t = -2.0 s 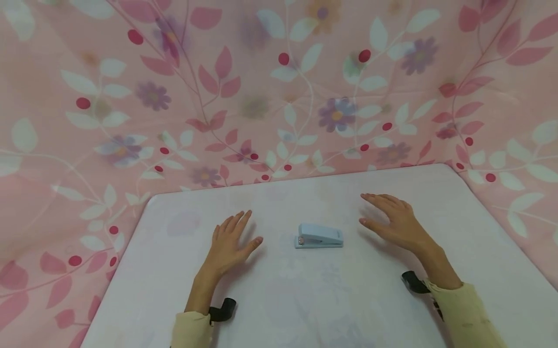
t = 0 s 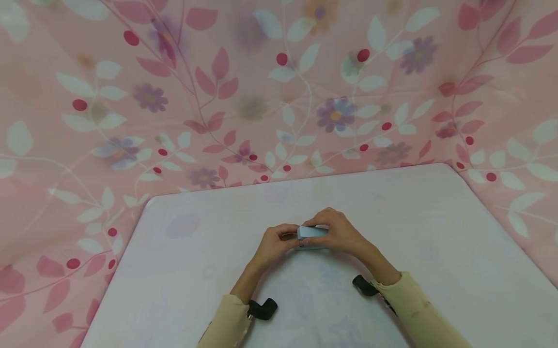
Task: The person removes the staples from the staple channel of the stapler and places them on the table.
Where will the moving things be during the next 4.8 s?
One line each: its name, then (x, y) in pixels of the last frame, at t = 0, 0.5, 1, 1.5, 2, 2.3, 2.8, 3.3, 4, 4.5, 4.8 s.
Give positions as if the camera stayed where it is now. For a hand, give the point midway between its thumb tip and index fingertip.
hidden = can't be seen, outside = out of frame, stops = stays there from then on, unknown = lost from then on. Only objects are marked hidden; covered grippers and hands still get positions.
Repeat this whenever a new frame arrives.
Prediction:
light blue stapler: (316, 236) (316, 236) (323, 237) (323, 236) (326, 236) (331, 236) stops
right hand: (301, 238) (302, 238) (318, 228) (328, 225) (342, 220) (358, 219) (373, 232) stops

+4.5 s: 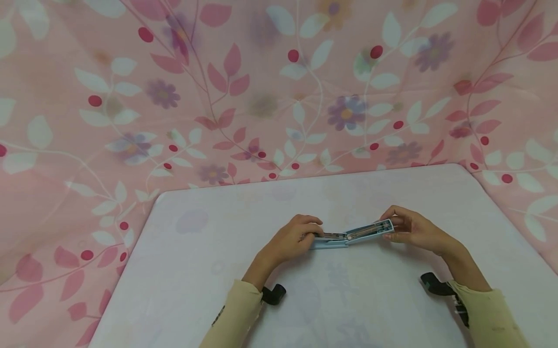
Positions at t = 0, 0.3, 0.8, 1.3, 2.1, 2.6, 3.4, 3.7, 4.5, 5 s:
left hand: (316, 236) (315, 236) (314, 236) (312, 237) (314, 236) (311, 235) (311, 233) (315, 230) (312, 231) (306, 229)

